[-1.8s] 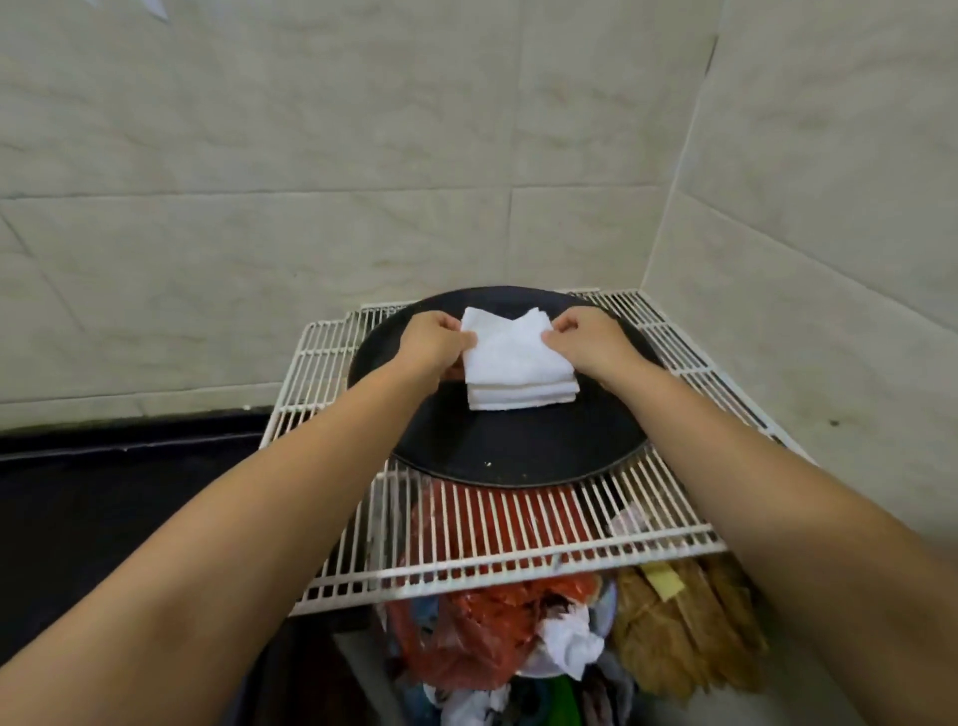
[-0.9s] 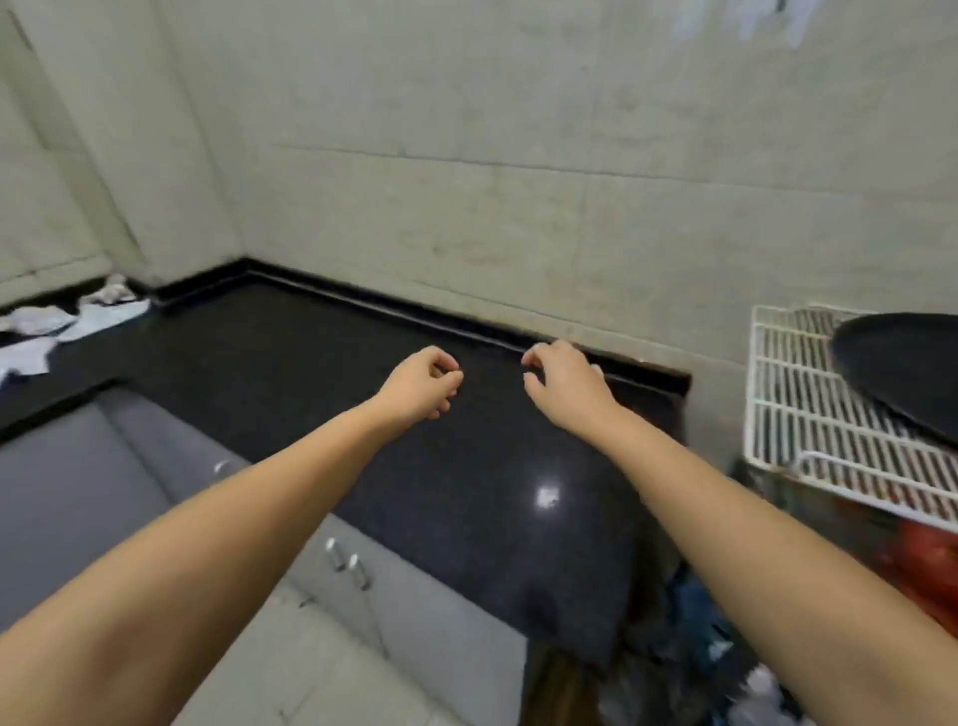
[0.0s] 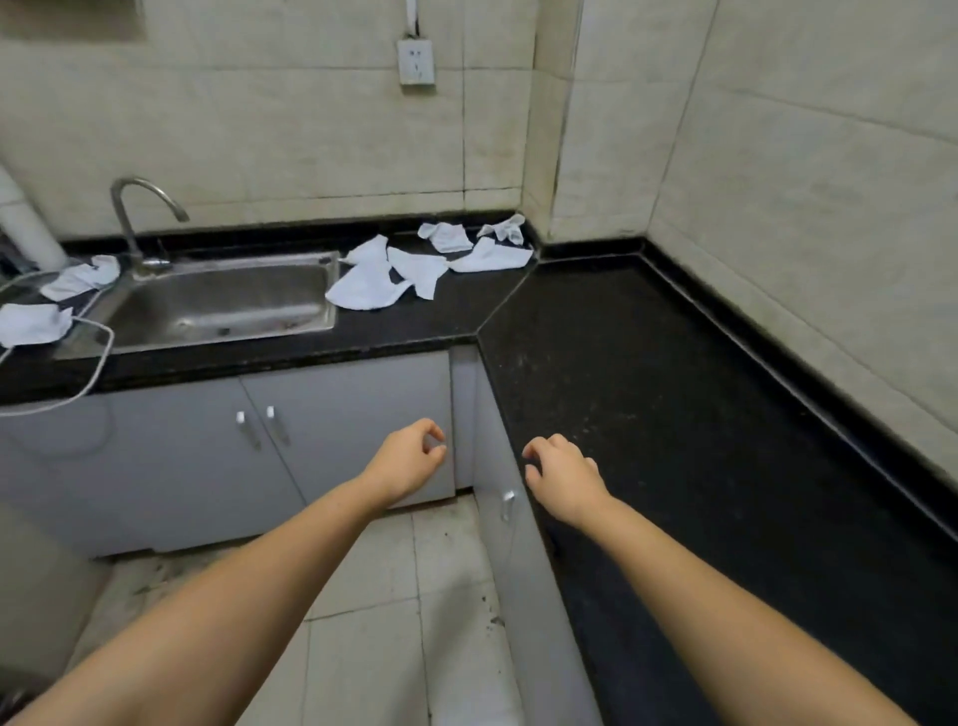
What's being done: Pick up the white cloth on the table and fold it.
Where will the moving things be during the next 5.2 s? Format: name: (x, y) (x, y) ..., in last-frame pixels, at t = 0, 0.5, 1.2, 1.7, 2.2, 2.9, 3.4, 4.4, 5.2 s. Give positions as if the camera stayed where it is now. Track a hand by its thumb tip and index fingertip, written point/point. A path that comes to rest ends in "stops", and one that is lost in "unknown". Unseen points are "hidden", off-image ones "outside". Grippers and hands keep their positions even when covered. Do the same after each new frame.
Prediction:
white cloth: (364, 289) (364, 289) (364, 278) (384, 236) (467, 209) (472, 300) (464, 308) (475, 241) (477, 303)
left hand: (442, 445)/(442, 441) (416, 357)/(416, 358) (381, 302)/(384, 304) (371, 231)/(370, 237) (442, 192)/(439, 204) (447, 283)/(442, 292) (437, 305)/(425, 298) (461, 249)/(458, 254) (469, 287)/(462, 285)
right hand: (528, 461)/(525, 451) (473, 360)/(471, 358) (403, 321)/(395, 311) (420, 224)/(422, 228) (506, 195)/(506, 198) (508, 291)/(505, 295) (450, 289)/(455, 284) (496, 249)/(495, 252) (503, 294)/(513, 297)

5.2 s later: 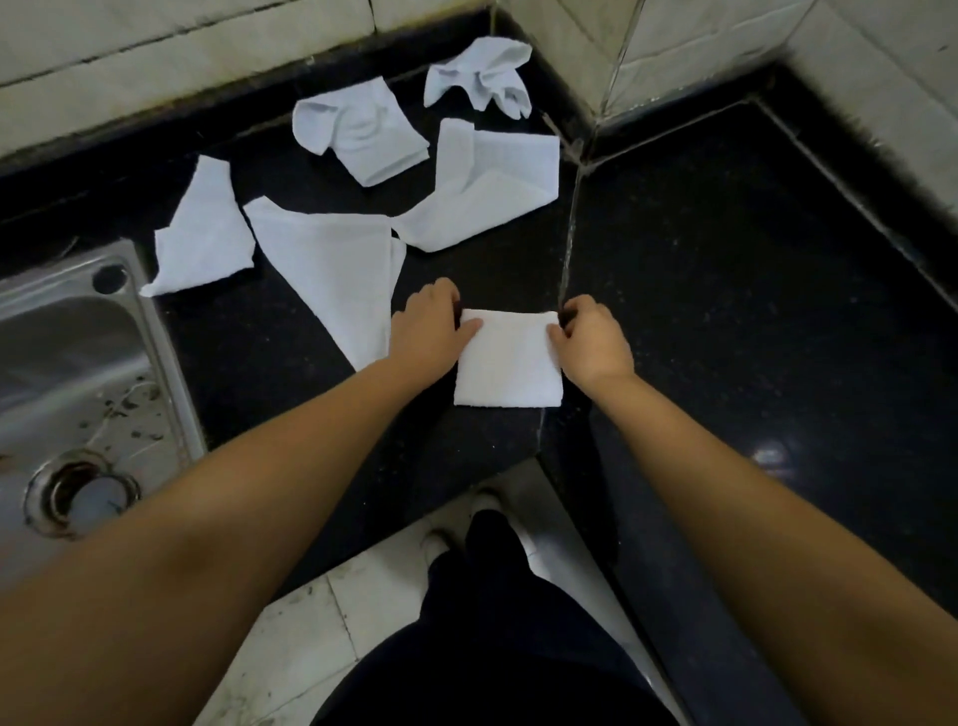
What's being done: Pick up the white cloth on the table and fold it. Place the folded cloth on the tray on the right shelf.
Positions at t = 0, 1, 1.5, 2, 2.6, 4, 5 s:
white cloth: (509, 359) (686, 573) outside hidden hidden hidden hidden
left hand: (477, 316)/(456, 304) (651, 533)/(675, 536) outside unknown
right hand: (555, 319)/(567, 308) (732, 597)/(739, 602) outside unknown

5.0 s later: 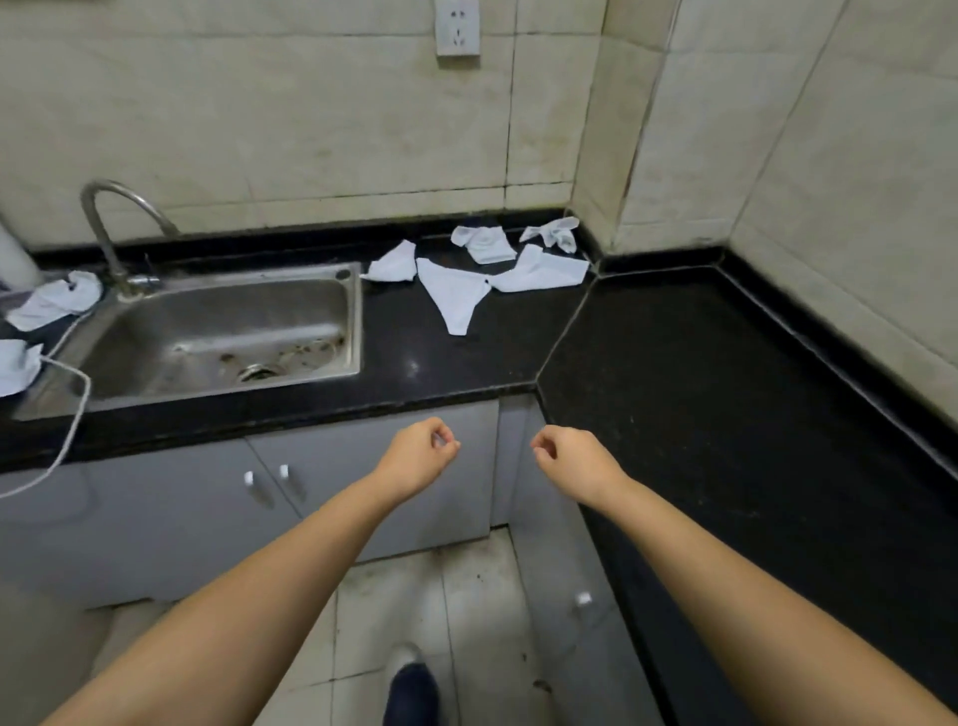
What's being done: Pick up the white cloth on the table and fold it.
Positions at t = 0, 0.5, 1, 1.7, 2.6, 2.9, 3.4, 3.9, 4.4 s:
white cloth: (454, 292) (454, 292) (455, 289) (482, 278) (469, 344) (470, 348) (463, 354) (460, 287) (447, 316)
left hand: (455, 445)/(451, 449) (442, 343)/(446, 342) (458, 322)/(457, 321) (421, 246)/(419, 260) (422, 335)/(425, 341) (424, 312)/(417, 319) (419, 352)/(395, 349) (418, 258)/(414, 262) (429, 330)/(427, 331)
right hand: (540, 446)/(532, 449) (478, 346)/(474, 346) (461, 327)/(462, 327) (504, 212)/(499, 203) (526, 333)/(523, 341) (515, 313)/(515, 317) (418, 326)/(418, 317) (449, 230)/(449, 235) (470, 323)/(466, 322)

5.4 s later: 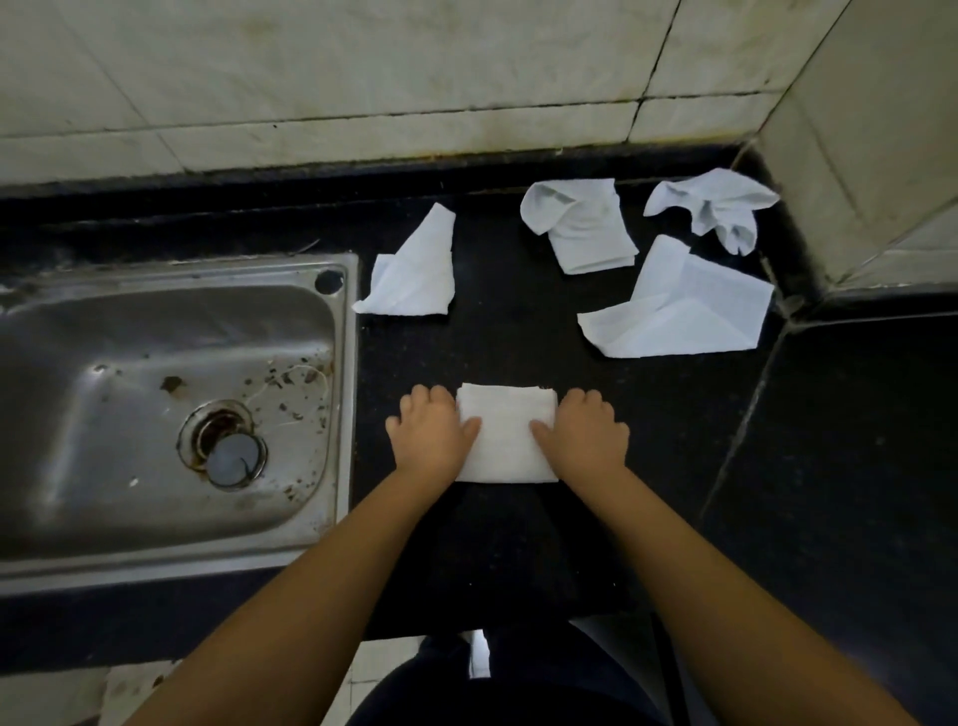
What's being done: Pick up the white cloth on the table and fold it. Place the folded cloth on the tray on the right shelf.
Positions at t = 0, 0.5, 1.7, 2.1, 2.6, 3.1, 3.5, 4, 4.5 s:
white cloth: (506, 433) (553, 498) hidden hidden hidden hidden hidden hidden hidden
left hand: (473, 409)/(447, 396) (520, 453)/(509, 409) unknown
right hand: (539, 411)/(571, 397) (598, 498)/(595, 480) unknown

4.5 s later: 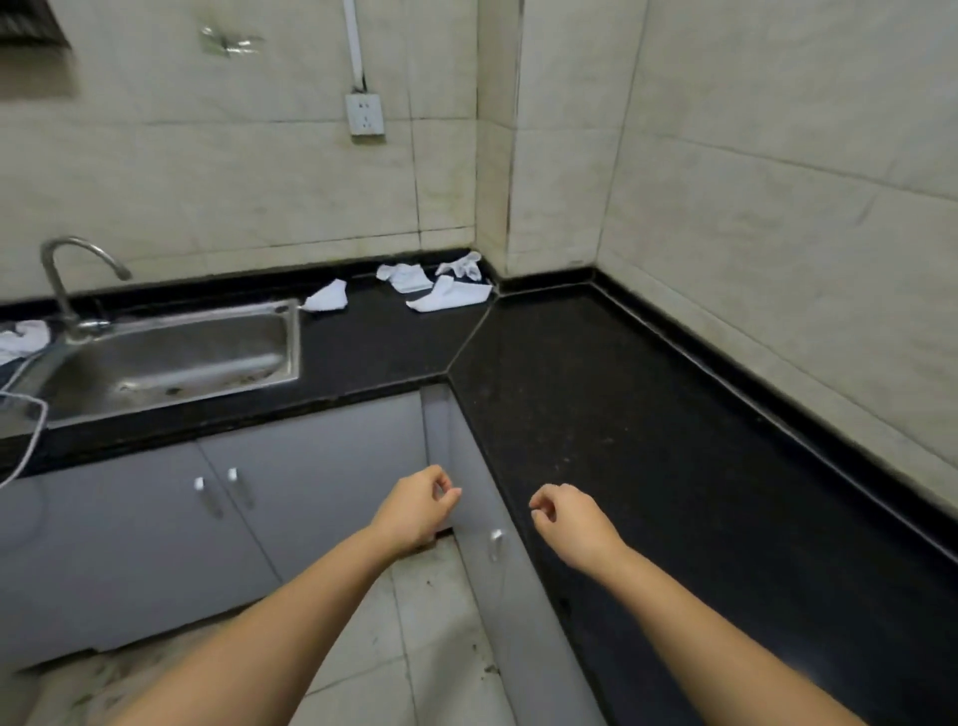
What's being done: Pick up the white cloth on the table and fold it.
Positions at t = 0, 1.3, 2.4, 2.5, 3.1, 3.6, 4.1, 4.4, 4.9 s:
white cloth: (451, 295) (445, 291) (418, 328) (418, 328) (422, 335) (416, 337) (394, 249) (395, 325) (400, 337)
left hand: (457, 485)/(448, 496) (405, 306)/(416, 298) (378, 338)/(382, 333) (376, 338)/(380, 332) (389, 325)/(378, 317) (383, 338)/(379, 339) (379, 254)/(380, 252) (381, 345)/(382, 346) (382, 325)/(378, 328)
right hand: (535, 509)/(530, 505) (458, 288)/(457, 285) (456, 342)/(462, 352) (459, 336)/(459, 343) (456, 317)/(460, 311) (393, 322)/(394, 323) (405, 247)/(405, 242) (413, 341)/(412, 342) (413, 319)/(415, 321)

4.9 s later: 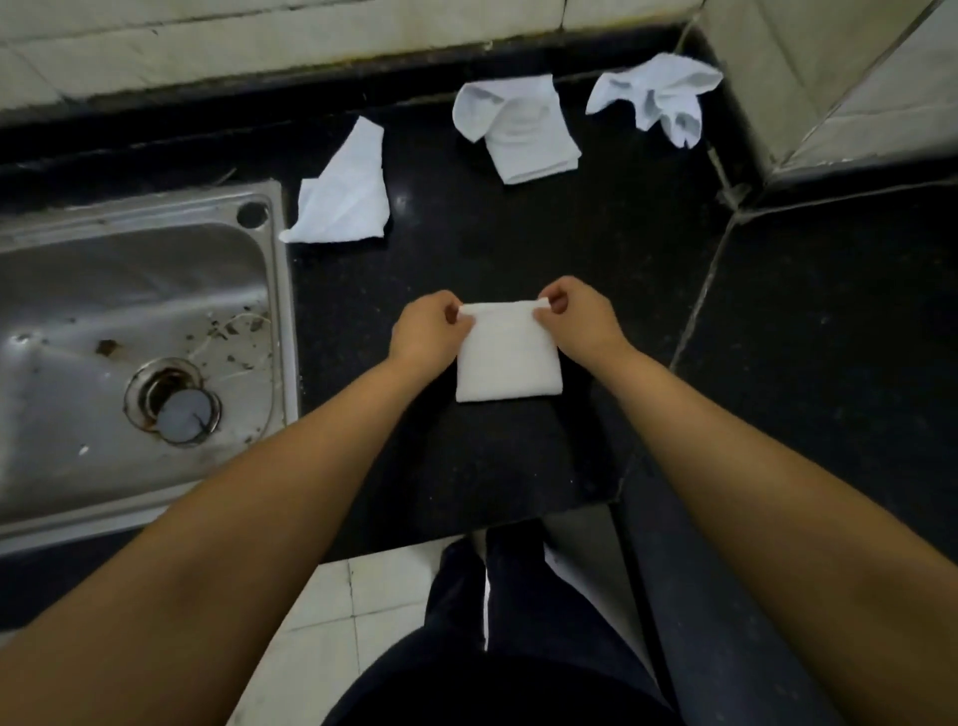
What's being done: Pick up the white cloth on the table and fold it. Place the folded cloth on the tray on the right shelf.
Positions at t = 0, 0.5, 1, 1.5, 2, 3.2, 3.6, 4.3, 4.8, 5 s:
white cloth: (507, 350) (507, 348) (602, 447) outside hidden hidden hidden hidden hidden hidden
left hand: (468, 313)/(460, 323) (473, 335)/(455, 329) (577, 414)/(576, 378) outside outside unknown
right hand: (540, 305)/(541, 299) (544, 330)/(559, 326) (641, 467)/(647, 462) outside unknown

